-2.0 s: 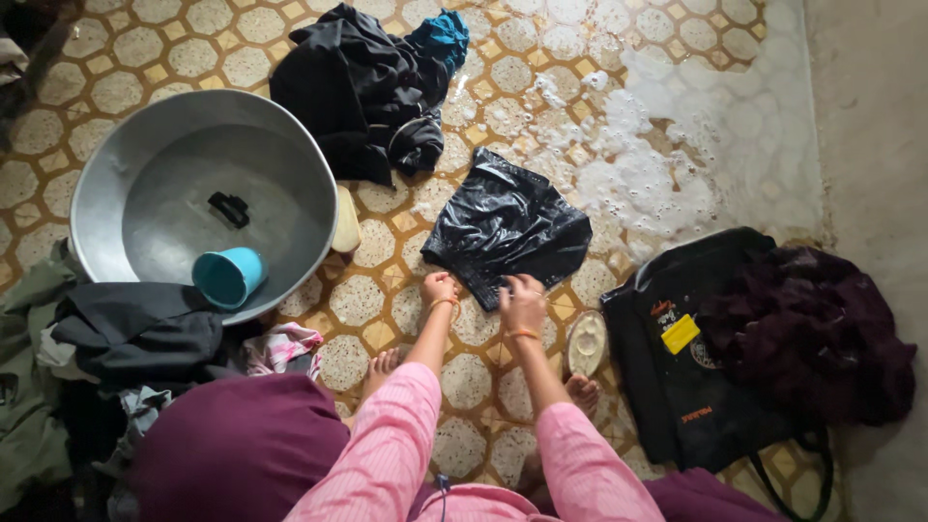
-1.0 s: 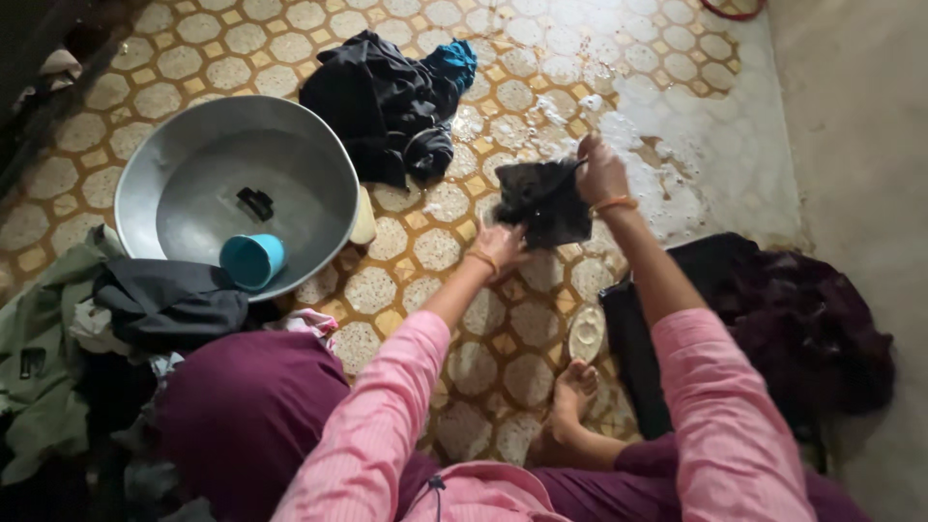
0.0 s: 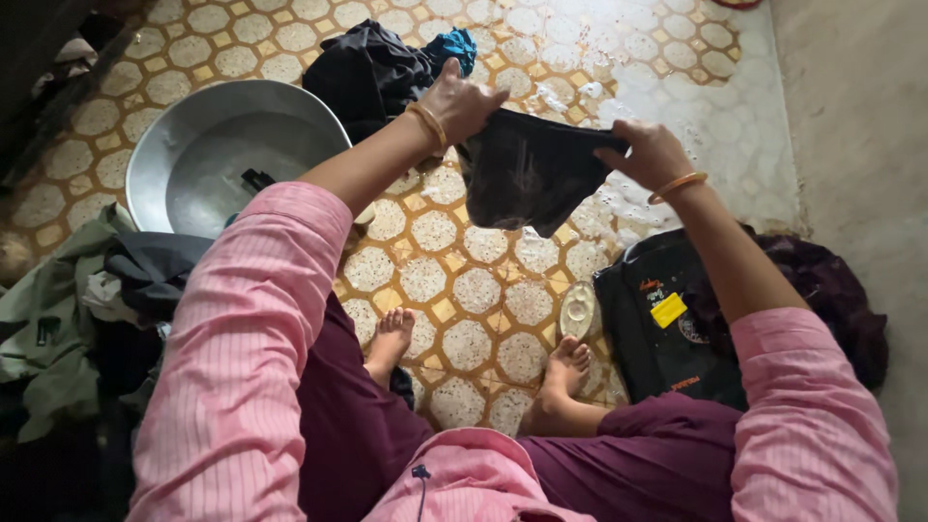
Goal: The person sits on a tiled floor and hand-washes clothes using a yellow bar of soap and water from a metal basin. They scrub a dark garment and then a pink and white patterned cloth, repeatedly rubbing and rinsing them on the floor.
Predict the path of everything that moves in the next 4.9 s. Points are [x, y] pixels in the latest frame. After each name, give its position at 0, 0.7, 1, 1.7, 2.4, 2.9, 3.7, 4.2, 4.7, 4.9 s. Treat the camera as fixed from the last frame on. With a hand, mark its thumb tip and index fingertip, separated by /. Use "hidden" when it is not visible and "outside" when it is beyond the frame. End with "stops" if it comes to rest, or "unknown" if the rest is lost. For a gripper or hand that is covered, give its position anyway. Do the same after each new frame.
small wet black garment: [529, 170] [552, 155] [512, 228] [499, 230] [506, 227] [513, 224] [510, 227] [505, 226] [511, 227] [518, 221]
oval cream scrub brush: [577, 312] [577, 312] [577, 312] [559, 286] [532, 180] [494, 209] [569, 188] [549, 167] [510, 169] [473, 191]
left hand: [483, 109]/[506, 87] [520, 104]/[521, 97] [455, 270]/[455, 261] [477, 273]/[476, 276] [477, 280]/[453, 242] stops
right hand: [597, 154]/[618, 146] [615, 145]/[624, 142] [551, 296]/[547, 285] [531, 286]/[548, 253] [525, 188]/[522, 169] [491, 221]/[486, 204] [543, 192]/[549, 177] [529, 173]/[534, 160] [498, 173]/[506, 164] [461, 208]/[457, 192]

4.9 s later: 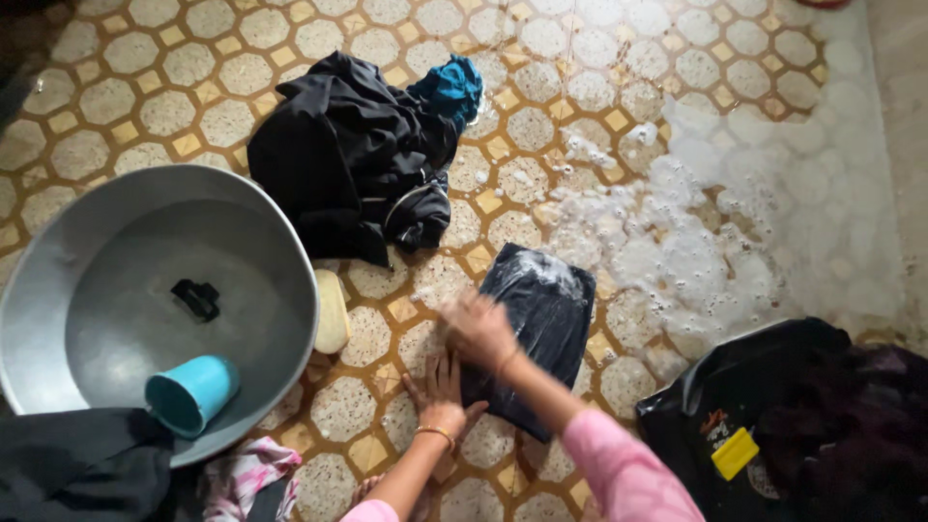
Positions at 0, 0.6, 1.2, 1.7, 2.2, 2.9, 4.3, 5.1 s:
small wet black garment: [531, 338] [515, 346] [516, 342] [518, 333] [517, 338] [584, 319] [507, 359] [514, 363]
oval cream scrub brush: [467, 316] [568, 283] [610, 264] [614, 414] [618, 417] [619, 421] [506, 365] [515, 361]
left hand: [489, 405]/[453, 356] [490, 408]/[454, 356] [488, 409]/[450, 358] [500, 397]/[499, 364] [521, 385]/[522, 381] [526, 275]/[519, 263] [483, 380]/[483, 349] [499, 438]/[461, 371]
right hand: [454, 326]/[448, 306] [548, 278]/[553, 258] [585, 264]/[602, 236] [583, 398]/[621, 379] [593, 401]/[625, 383] [593, 402]/[629, 385] [486, 361]/[479, 337] [500, 369]/[491, 349]

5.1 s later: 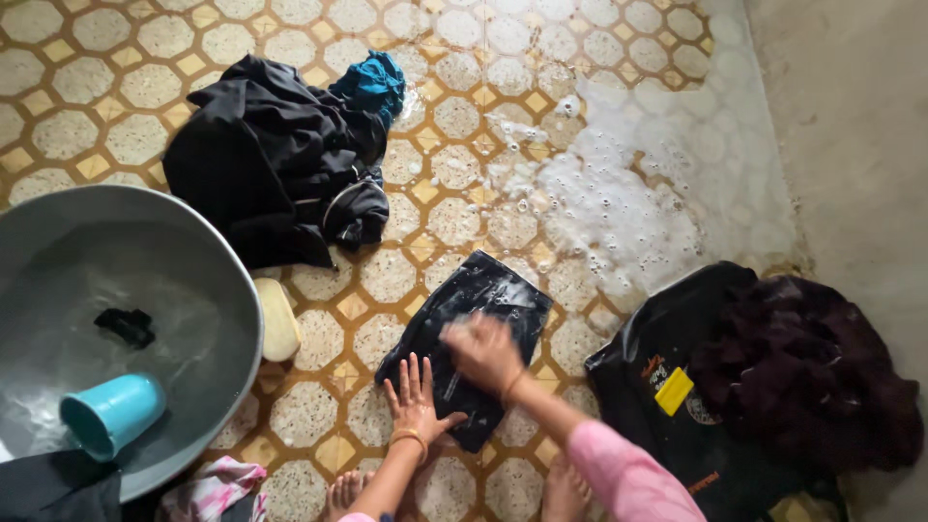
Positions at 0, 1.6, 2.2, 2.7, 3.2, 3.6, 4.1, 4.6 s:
small wet black garment: [471, 345] [466, 347] [475, 317] [425, 303] [411, 321] [485, 298] [450, 348] [451, 417]
oval cream scrub brush: [473, 342] [543, 241] [575, 399] stops
left hand: [465, 420]/[420, 361] [465, 418]/[424, 357] [462, 410]/[430, 347] [418, 371]/[430, 377] [422, 354]/[414, 351] [391, 317]/[392, 317] [419, 345]/[392, 330] [458, 427]/[446, 395]
right hand: [459, 353]/[448, 335] [516, 247]/[523, 219] [493, 357]/[534, 355] [447, 382]/[426, 360] [428, 396]/[463, 350] [480, 338]/[466, 337] [474, 333]/[482, 325] [458, 402]/[465, 401]

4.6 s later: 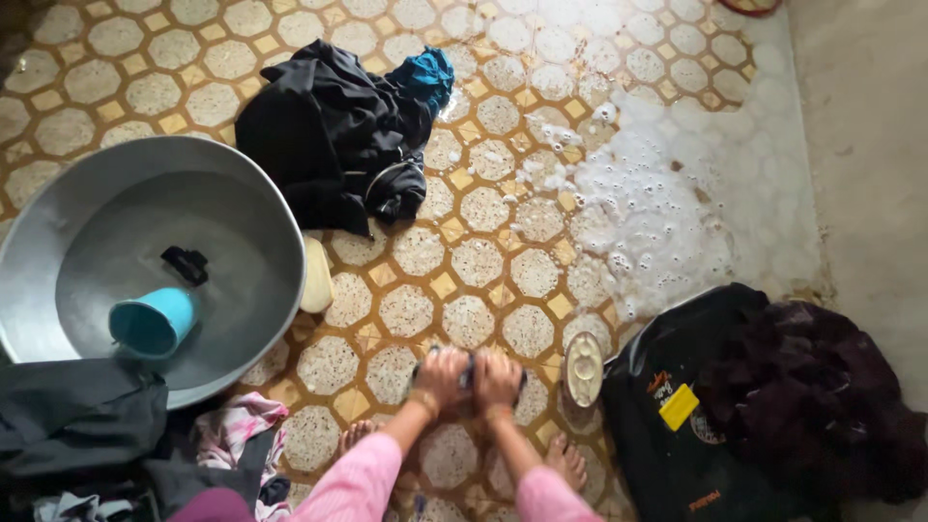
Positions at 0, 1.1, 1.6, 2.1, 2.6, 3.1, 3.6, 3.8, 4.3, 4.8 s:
small wet black garment: [467, 377] [478, 316] [345, 84] [348, 92] [348, 92] [348, 92] [348, 92] [348, 92] [348, 92] hidden
pink and white patterned cloth: [241, 435] [241, 435] [241, 435] [241, 435] [241, 435] [241, 435] [241, 435] [241, 435] [224, 420] [367, 417]
yellow bar of soap: [679, 406] [679, 406] [679, 406] [679, 406] [679, 406] [689, 393] [693, 379] [692, 372] [686, 408] [686, 408]
dark grey garment: [215, 476] [215, 476] [215, 476] [215, 476] [215, 476] [215, 476] [215, 476] [215, 476] [215, 476] [214, 511]
left hand: [475, 376]/[468, 345] [475, 351]/[447, 317] [299, 120]/[268, 116] [364, 261]/[374, 274] [567, 269]/[553, 262] [503, 330]/[495, 292] [482, 334]/[474, 315] [468, 330]/[462, 316] [284, 385]/[278, 371] [413, 287]/[409, 278]
right hand: [478, 351]/[485, 353] [501, 331]/[512, 318] [497, 339]/[496, 332] [485, 316]/[478, 316] [541, 243]/[543, 252] [692, 338]/[702, 343] [673, 361]/[699, 372] [672, 352]/[703, 365] [653, 283]/[700, 281] [567, 278]/[590, 264]

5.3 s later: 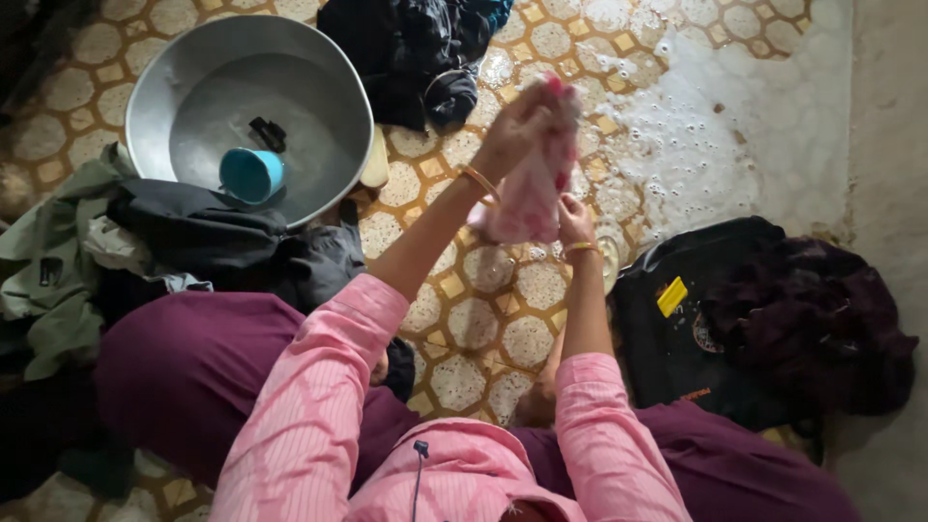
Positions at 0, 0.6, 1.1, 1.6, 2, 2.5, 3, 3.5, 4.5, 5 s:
pink and white patterned cloth: [534, 174] [543, 203] [528, 224] [542, 214] [547, 220] [526, 228] [530, 237] [531, 241] [511, 225] [514, 220]
left hand: [550, 108]/[563, 86] [463, 202]/[457, 200] [472, 263]/[473, 263] [516, 254]/[509, 232] [520, 221]/[521, 215] [520, 205]/[530, 194] [521, 217]/[531, 209] [516, 213]/[521, 204] [525, 193]/[533, 206] [529, 208]/[536, 200]
right hand: [560, 191]/[557, 188] [574, 234]/[569, 245] [525, 262]/[530, 269] [523, 253]/[522, 249] [532, 248]/[538, 233] [531, 244]/[541, 227] [549, 219]/[545, 215] [555, 221]/[554, 211] [567, 198]/[554, 208] [551, 208]/[542, 204]

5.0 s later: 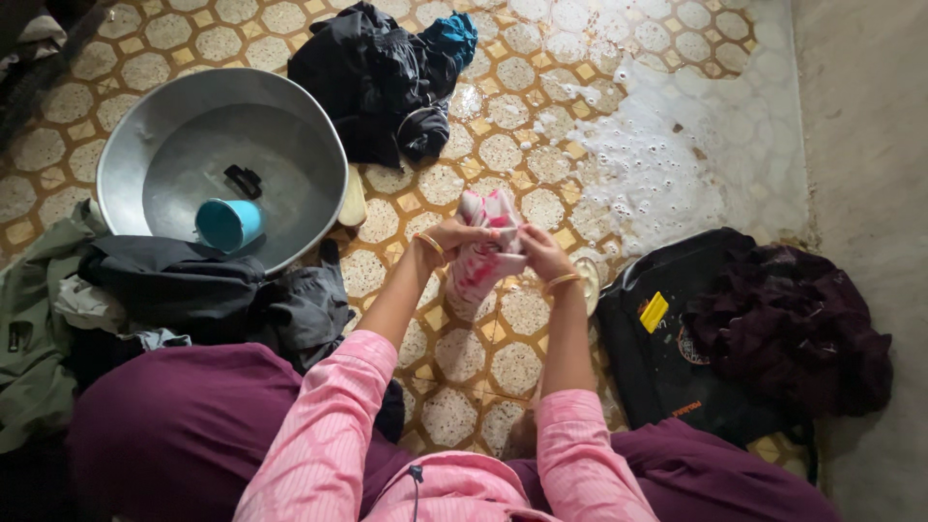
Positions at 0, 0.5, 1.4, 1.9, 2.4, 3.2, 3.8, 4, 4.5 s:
pink and white patterned cloth: [484, 249] [481, 231] [516, 253] [526, 253] [482, 272] [492, 260] [485, 268] [496, 259] [509, 239]
left hand: [496, 238]/[504, 228] [502, 238]/[504, 230] [492, 261]/[484, 240] [487, 228]/[487, 226] [467, 248]/[466, 237] [470, 248]/[470, 252] [487, 199]/[489, 211] [500, 199]/[512, 217] [479, 195]/[471, 204]
right hand: [521, 233]/[513, 230] [516, 232]/[510, 230] [571, 216]/[562, 218] [609, 208]/[624, 199] [504, 243]/[510, 237] [530, 227]/[520, 222] [533, 216]/[525, 225] [519, 221]/[507, 222] [603, 197]/[592, 196]

